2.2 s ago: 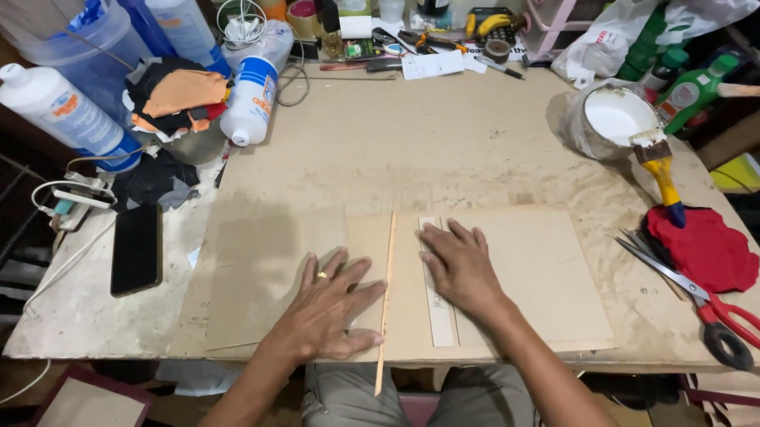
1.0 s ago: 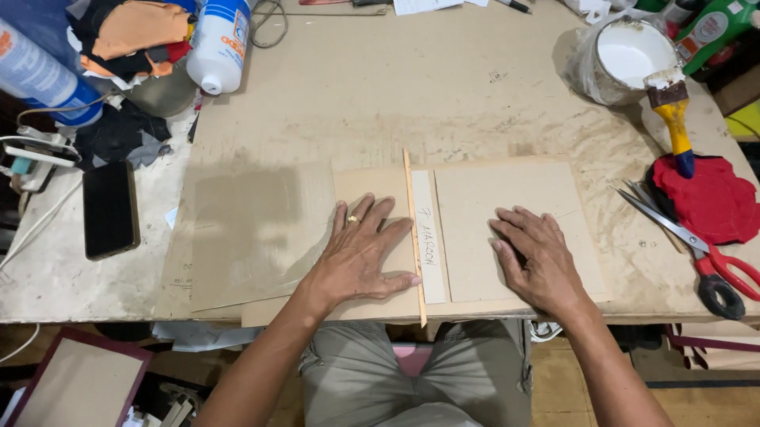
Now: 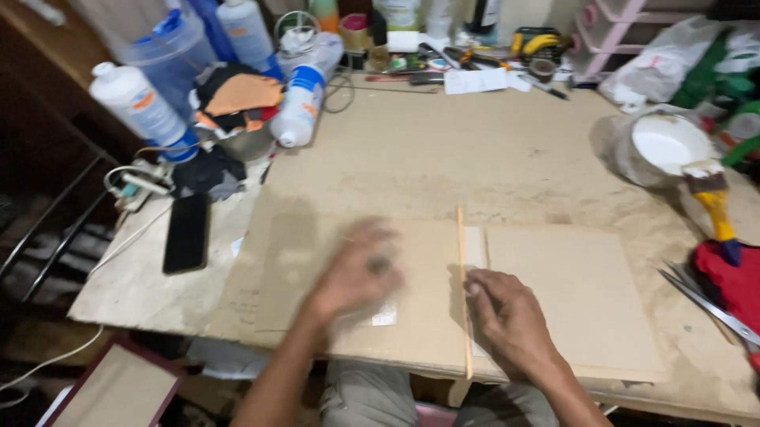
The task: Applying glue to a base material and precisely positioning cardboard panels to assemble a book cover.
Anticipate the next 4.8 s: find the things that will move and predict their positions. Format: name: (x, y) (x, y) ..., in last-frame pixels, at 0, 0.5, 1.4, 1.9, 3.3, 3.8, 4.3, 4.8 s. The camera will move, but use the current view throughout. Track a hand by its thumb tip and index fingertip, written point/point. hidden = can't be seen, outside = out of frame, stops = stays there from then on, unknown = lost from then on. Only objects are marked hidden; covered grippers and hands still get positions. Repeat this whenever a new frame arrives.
glued cardboard panel: (318, 270) (326, 269) (373, 258) (389, 271) (396, 277) stops
left hand: (398, 272)/(399, 239) (263, 252)/(258, 240) (298, 258)/(295, 240) (319, 263)/(322, 240) (353, 278)/(330, 256) stops
right hand: (472, 290)/(466, 275) (407, 256)/(411, 247) (474, 294)/(465, 271) (465, 309)/(462, 301) (468, 312)/(467, 301) (470, 316)/(469, 303) (455, 272)/(458, 244) (455, 318)/(455, 252)

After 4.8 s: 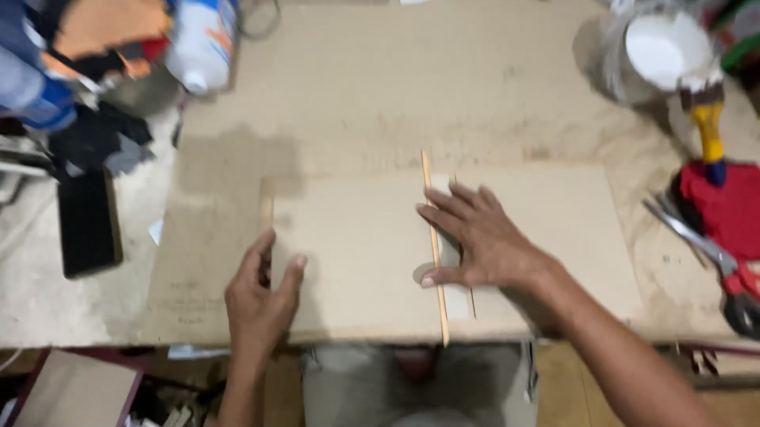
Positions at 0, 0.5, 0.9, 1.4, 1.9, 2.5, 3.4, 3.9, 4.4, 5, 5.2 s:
thin wooden spacer stick: (435, 247) (437, 246) (436, 246) (436, 245) (436, 245) (436, 246) (472, 68) stops
glued cardboard panel: (354, 249) (352, 249) (358, 248) (358, 248) (358, 248) (358, 248) (349, 261) (349, 265) (347, 265) hidden hidden
maroon book cover sheet with tan backing: (451, 247) (451, 247) (451, 247) (451, 247) (451, 247) (451, 247) (446, 268) (448, 270) (446, 269) (435, 363) (442, 313)
left hand: (298, 260)/(272, 232) (303, 258)/(272, 232) (260, 284)/(263, 259) (286, 318)/(279, 269) (317, 253)/(294, 244) (443, 245)/(425, 186) (419, 228)/(414, 195) (423, 230)/(436, 198) (421, 306)/(415, 254) (184, 317)/(207, 297) (213, 191)/(229, 173)
right hand: (425, 283)/(420, 207) (419, 304)/(419, 214) (424, 296)/(416, 207) (319, 292)/(323, 231) (343, 218)/(337, 224) (421, 152)/(419, 145) (480, 224)/(469, 216) (444, 233)/(446, 204) (484, 377)/(507, 313) outside outside/(754, 235)

